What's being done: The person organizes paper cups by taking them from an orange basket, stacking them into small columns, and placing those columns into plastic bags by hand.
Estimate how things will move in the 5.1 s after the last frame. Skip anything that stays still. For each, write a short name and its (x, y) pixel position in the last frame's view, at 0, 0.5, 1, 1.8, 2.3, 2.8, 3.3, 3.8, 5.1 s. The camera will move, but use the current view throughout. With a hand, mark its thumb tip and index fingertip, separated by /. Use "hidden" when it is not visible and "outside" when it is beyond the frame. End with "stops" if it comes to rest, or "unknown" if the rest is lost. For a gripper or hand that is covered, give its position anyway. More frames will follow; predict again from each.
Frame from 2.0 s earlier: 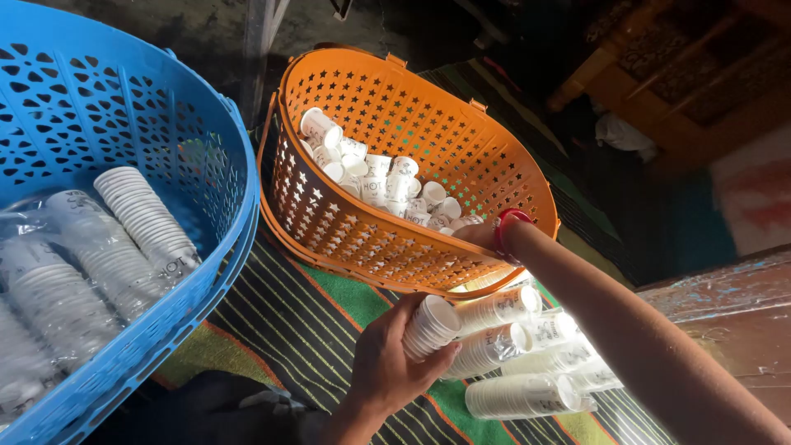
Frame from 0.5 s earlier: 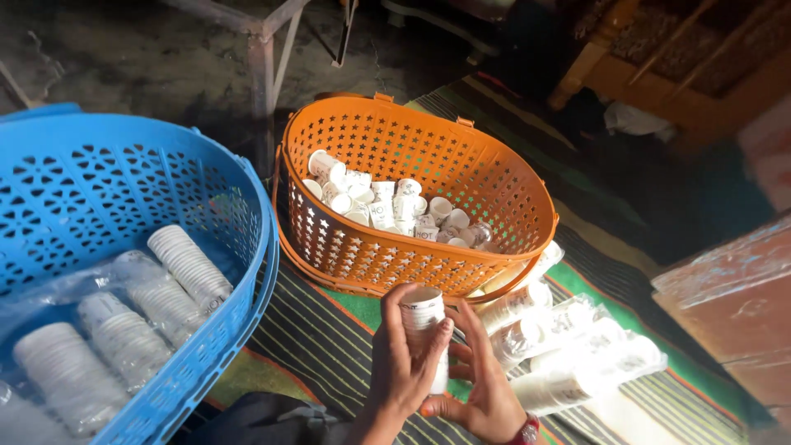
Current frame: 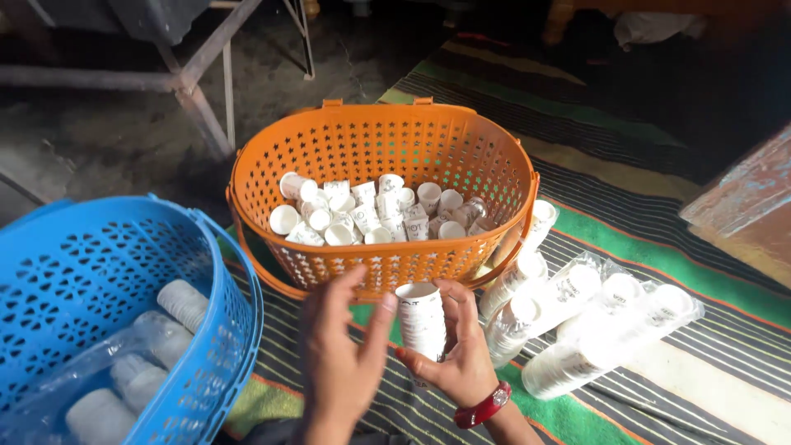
stack of white paper cups: (421, 324) (433, 312) (436, 313) (429, 314) (430, 307) (422, 315) (425, 314) (425, 320) (420, 316)
white printed paper cup: hidden hidden hidden hidden hidden hidden (403, 188) (428, 279) hidden
left hand: (389, 299)/(363, 270) (370, 258)/(359, 258) (379, 198)/(380, 162) (410, 259)/(414, 247) (358, 271)/(371, 236) (343, 243)/(341, 224) (385, 191)/(391, 136) (415, 286)/(436, 253) (383, 185)/(388, 145)
right hand: (402, 355)/(435, 283) (409, 344)/(450, 278) (410, 343)/(450, 276) (407, 343)/(444, 273) (408, 334)/(443, 269) (401, 343)/(436, 276) (402, 342)/(440, 274) (402, 350)/(445, 274) (403, 348)/(431, 275)

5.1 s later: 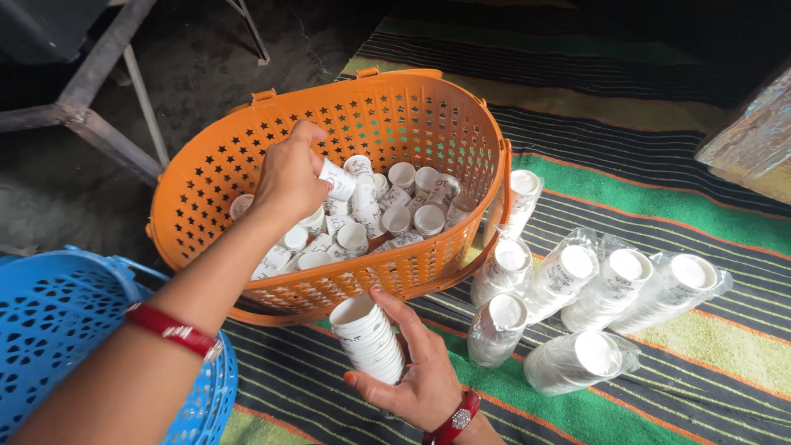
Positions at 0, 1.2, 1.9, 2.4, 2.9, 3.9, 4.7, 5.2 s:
white printed paper cup: hidden hidden hidden (311, 215) (360, 293) hidden hidden hidden
left hand: (323, 185)/(320, 138) (341, 206)/(340, 188) (325, 259)/(297, 244) (304, 208)/(299, 208) (333, 313)/(340, 306) (362, 226)/(368, 221) (342, 337)/(366, 302) (266, 227)/(250, 218)

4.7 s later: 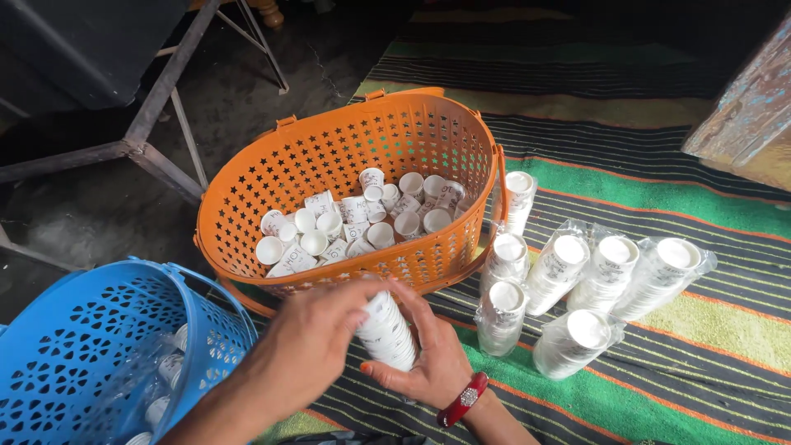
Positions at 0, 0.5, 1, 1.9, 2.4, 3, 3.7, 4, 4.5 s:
left hand: (362, 314)/(382, 284) (292, 232)/(277, 224) (296, 274)/(279, 269) (364, 312)/(369, 286) (318, 279)/(324, 243) (293, 209)/(300, 176) (377, 313)/(380, 301) (354, 219)/(342, 202) (339, 277)/(347, 258)

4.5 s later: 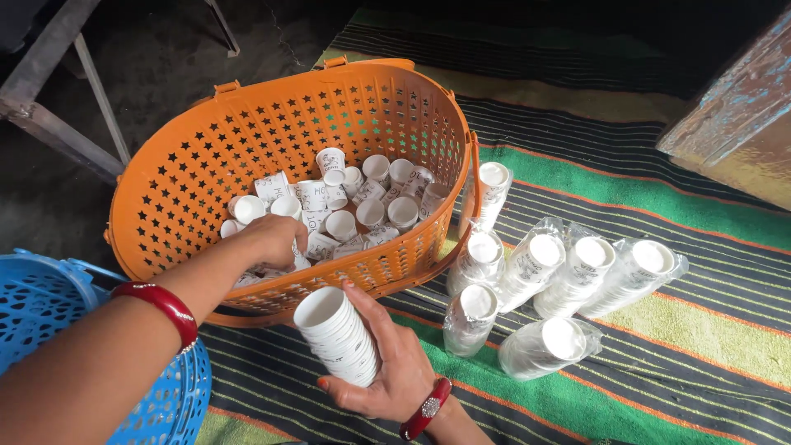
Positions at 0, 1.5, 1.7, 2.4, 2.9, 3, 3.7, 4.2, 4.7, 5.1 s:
stack of white paper cups: (339, 337) (335, 355) (330, 351) (342, 338) (342, 345) (341, 348) (347, 339) (345, 336) (341, 338) (337, 343)
white printed paper cup: hidden hidden hidden (271, 237) (259, 224) (293, 281) hidden hidden hidden hidden
left hand: (289, 274)/(299, 252) (322, 304)/(324, 294) (318, 269)/(320, 261) (258, 251)/(251, 251) (234, 237)/(228, 201) (258, 275)/(272, 235) (335, 313)/(362, 269) (258, 298)/(283, 283) (261, 287)/(283, 284) (271, 294)/(295, 281)
right hand: (327, 385)/(352, 283) (319, 407)/(344, 296) (320, 404)/(343, 297) (329, 391)/(357, 284) (330, 396)/(355, 288) (327, 399)/(355, 290) (330, 390)/(358, 284) (329, 388)/(358, 290) (329, 390)/(354, 289) (323, 396)/(348, 293)

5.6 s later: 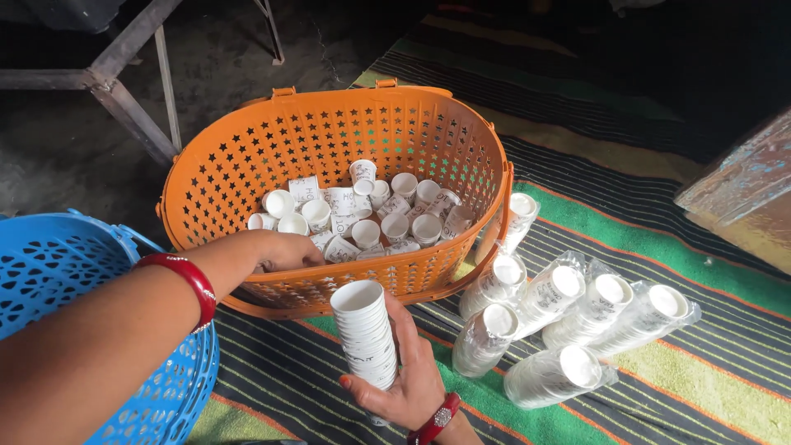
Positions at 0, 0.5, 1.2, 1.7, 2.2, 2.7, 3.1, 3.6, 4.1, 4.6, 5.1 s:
stack of white paper cups: (367, 336) (353, 351) (343, 374) (325, 351) (344, 334) (349, 329) (349, 331) (343, 343) (335, 358) (351, 335) (359, 319)
left hand: (306, 283)/(321, 274) (333, 229)/(317, 226) (349, 339)/(361, 297) (317, 215)/(301, 195) (320, 253)/(328, 226) (324, 272)/(313, 263) (316, 275)/(308, 256) (310, 229)/(324, 195) (306, 241)/(303, 214) (339, 203)/(334, 187) (348, 210)/(345, 196)

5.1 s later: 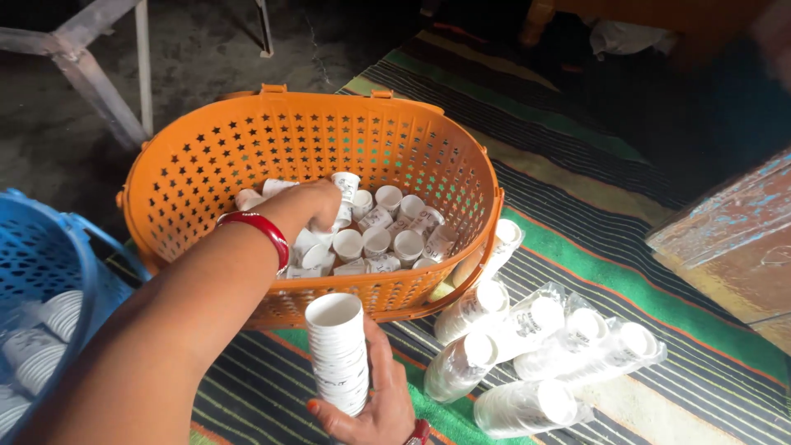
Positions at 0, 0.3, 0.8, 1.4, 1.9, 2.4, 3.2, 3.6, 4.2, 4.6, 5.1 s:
stack of white paper cups: (339, 354) (321, 376) (322, 404) (270, 422) (281, 411) outside outside outside (363, 416) (362, 375) (324, 421)
clear plastic bag: hidden hidden hidden outside outside outside outside outside outside (447, 425) outside
white printed paper cup: hidden (327, 183) (321, 348) hidden hidden hidden hidden hidden hidden hidden hidden
left hand: (324, 225)/(322, 210) (325, 203)/(316, 189) (346, 408)/(348, 326) outside outside outside outside outside (349, 412)/(368, 373) (379, 403)/(372, 354) (326, 400)/(312, 377)
right hand: (316, 406)/(356, 314) (308, 414)/(349, 321) (311, 409)/(348, 319) (312, 435)/(315, 359) (316, 432)/(327, 360) outside/(321, 370) (478, 405)/(481, 389) outside/(418, 439) outside outside/(534, 428) outside

